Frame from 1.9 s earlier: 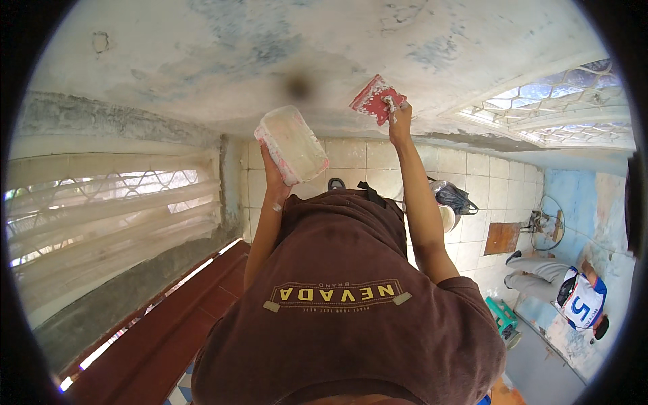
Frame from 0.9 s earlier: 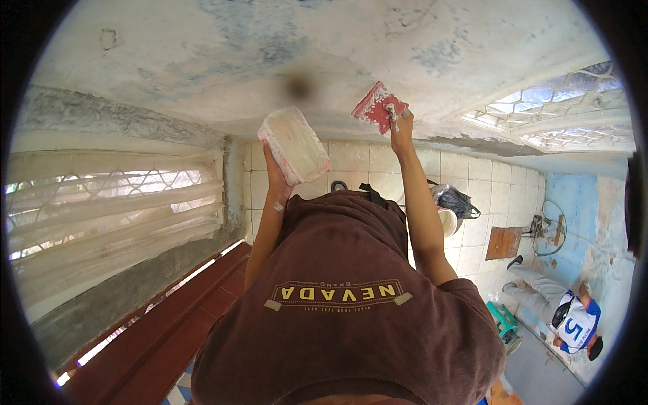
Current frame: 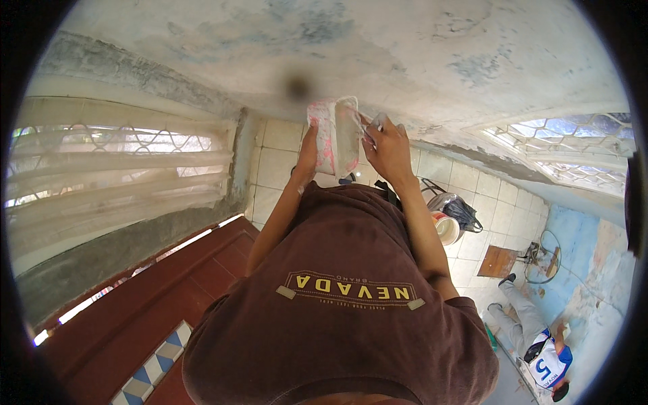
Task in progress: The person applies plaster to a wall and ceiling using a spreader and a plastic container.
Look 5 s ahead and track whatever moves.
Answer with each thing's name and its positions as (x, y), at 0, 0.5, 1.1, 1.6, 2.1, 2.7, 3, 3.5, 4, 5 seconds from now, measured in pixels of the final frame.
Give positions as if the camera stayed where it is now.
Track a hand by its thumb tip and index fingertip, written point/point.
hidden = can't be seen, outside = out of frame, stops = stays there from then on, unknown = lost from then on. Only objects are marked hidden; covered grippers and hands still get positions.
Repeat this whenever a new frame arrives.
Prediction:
white plastic plaster container: (320, 132) (322, 134) (335, 137) (336, 137) (318, 139) (313, 135) (311, 136) (312, 132) (309, 120) (287, 111)
red plaster spreader: (361, 126) (378, 135) (347, 145) (380, 139) (426, 90) (409, 104) (466, 77) (404, 82) (399, 106) (410, 112)
right hand: (369, 140)/(369, 129) (393, 133)/(389, 141) (354, 139)/(356, 134) (394, 134)/(390, 137) (431, 91)/(425, 88) (416, 106)/(407, 100) (472, 93)/(462, 86) (399, 85)/(398, 86) (412, 105)/(402, 104) (417, 112)/(416, 110)

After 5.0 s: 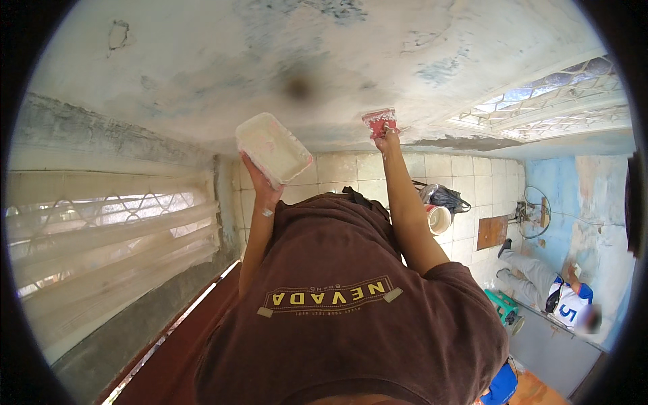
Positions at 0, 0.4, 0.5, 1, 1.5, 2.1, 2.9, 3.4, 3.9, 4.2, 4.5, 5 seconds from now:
white plastic plaster container: (274, 150) (273, 158) (277, 158) (291, 163) (284, 167) (313, 149) (263, 187) (270, 183) (267, 175) (268, 172) stops
red plaster spreader: (380, 123) (380, 106) (381, 104) (422, 113) (340, 116) (413, 84) (370, 91) stops
left hand: (242, 156)/(260, 138) (241, 161)/(261, 146) (246, 161)/(266, 145) (259, 162)/(282, 147) (258, 168)/(276, 154) (287, 147)/(310, 130) (236, 193)/(252, 175) (243, 185)/(264, 170) (242, 177)/(264, 160) (241, 175)/(264, 158) stops
right hand: (386, 121)/(384, 119) (386, 108)/(385, 102) (386, 105)/(386, 100) (428, 115)/(425, 114) (345, 123)/(343, 124) (420, 86)/(415, 83) (356, 108)/(361, 91) (357, 104)/(365, 101) (366, 97)/(362, 95) (363, 96)/(362, 104) (365, 97)/(361, 94) (371, 91)/(365, 90)

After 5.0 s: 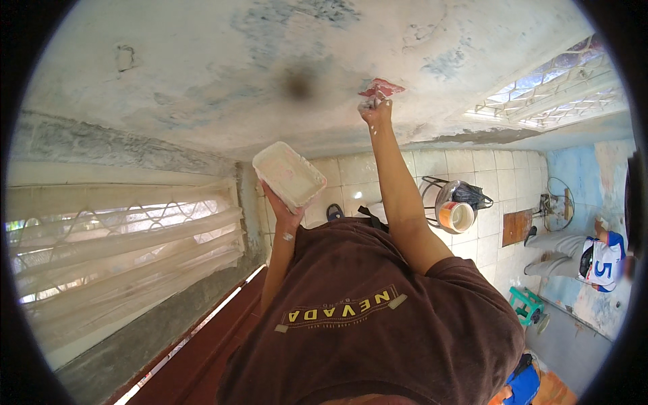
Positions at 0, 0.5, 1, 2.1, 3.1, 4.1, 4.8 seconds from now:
white plastic plaster container: (289, 177) (288, 180) (290, 180) (345, 167) (324, 166) (344, 163) (368, 173)
red plaster spreader: (381, 89) (379, 90) (388, 112) (379, 170) (409, 77) (414, 119) (428, 110)
left hand: (262, 180)/(286, 163) (260, 183)/(282, 164) (262, 184)/(283, 166) (322, 155)/(348, 150) (295, 176)/(309, 156) (320, 178)/(326, 157) (345, 189)/(349, 164)
right hand: (382, 90)/(376, 90) (375, 92)/(369, 91) (385, 122)/(385, 124) (418, 172)/(402, 166) (413, 81)/(404, 78) (421, 122)/(415, 115) (427, 99)/(416, 98)

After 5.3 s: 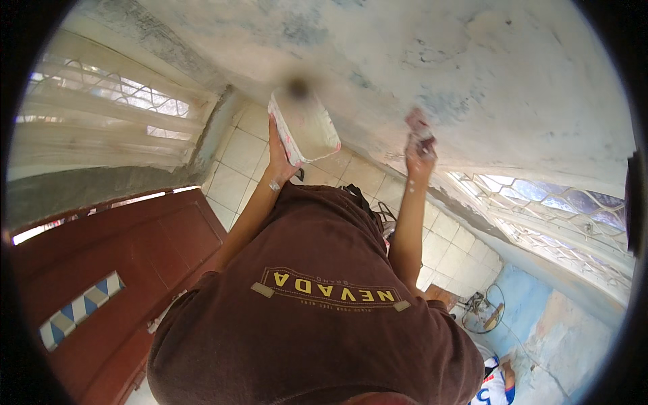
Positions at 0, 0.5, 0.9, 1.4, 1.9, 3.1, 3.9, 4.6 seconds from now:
white plastic plaster container: (304, 127) (293, 112) (294, 110) (284, 108) (293, 106) hidden (274, 101) (273, 101)
red plaster spreader: (419, 129) (382, 129) (353, 91) (416, 118) (371, 124) (397, 141) (398, 154) (433, 158)
left hand: (271, 115)/(300, 106) (266, 97)/(294, 96) (267, 95)/(295, 97) (255, 96)/(282, 95) (259, 92)/(286, 92) unknown
right hand: (424, 138)/(424, 130) (386, 129)/(384, 125) (360, 105)/(356, 99) (424, 128)/(420, 119) (379, 121)/(374, 115) (405, 140)/(400, 133) (401, 152)/(402, 144) (439, 168)/(434, 159)

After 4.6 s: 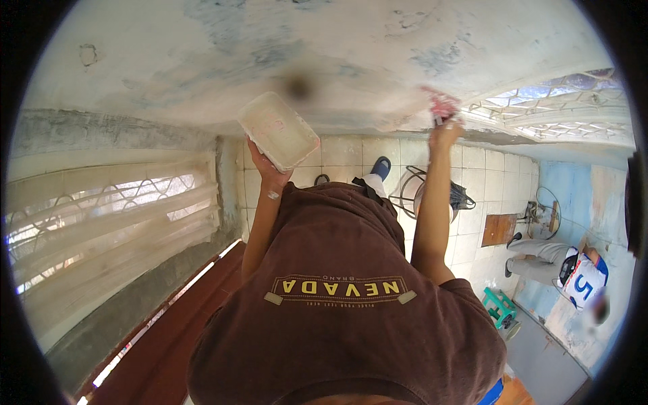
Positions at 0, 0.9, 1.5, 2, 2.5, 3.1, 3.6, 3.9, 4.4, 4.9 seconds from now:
white plastic plaster container: (278, 132) (307, 135) (316, 170) (326, 168) (283, 161) (246, 177) (256, 157) (255, 154) (243, 163) (259, 149)
red plaster spreader: (441, 105) (392, 117) (386, 84) (411, 111) (358, 85) (351, 127) (452, 73) (416, 74) (364, 127) (405, 53)
left hand: (248, 137)/(270, 119) (277, 146)/(295, 124) (291, 187)/(302, 159) (301, 183)/(313, 158) (254, 172)/(269, 150) (218, 181)/(236, 166) (228, 158)/(249, 143) (227, 157)/(247, 141) (217, 171)/(235, 151) (229, 152)/(250, 136)
right hand: (451, 111)/(443, 106) (408, 117)/(401, 115) (396, 86)/(386, 79) (424, 119)/(419, 114) (371, 96)/(367, 88) (358, 127)/(353, 126) (454, 78)/(451, 71) (418, 83)/(418, 75) (368, 124)/(367, 122) (407, 65)/(405, 59)

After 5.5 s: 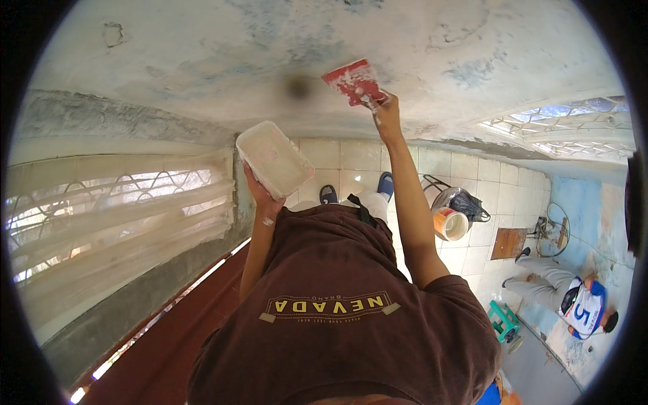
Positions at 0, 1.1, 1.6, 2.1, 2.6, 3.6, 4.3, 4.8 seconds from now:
white plastic plaster container: (274, 160) (295, 162) (275, 171) (275, 164) (287, 155) (332, 143) (380, 139) (406, 143)
red plaster spreader: (354, 83) (394, 67) (362, 111) (396, 54) (361, 110) (372, 141) (406, 141) (429, 141)
left hand: (245, 163)/(265, 148) (269, 174)/(283, 151) (248, 180)/(263, 157) (246, 171)/(266, 152) (254, 159)/(277, 142) (298, 127)/(330, 118) (348, 125)/(380, 113) (377, 131)/(400, 120)
right hand: (368, 94)/(366, 89) (413, 64)/(398, 61) (374, 115)/(372, 108) (421, 64)/(408, 51) (371, 103)/(366, 104) (386, 144)/(388, 138) (418, 150)/(420, 136) (433, 154)/(440, 134)

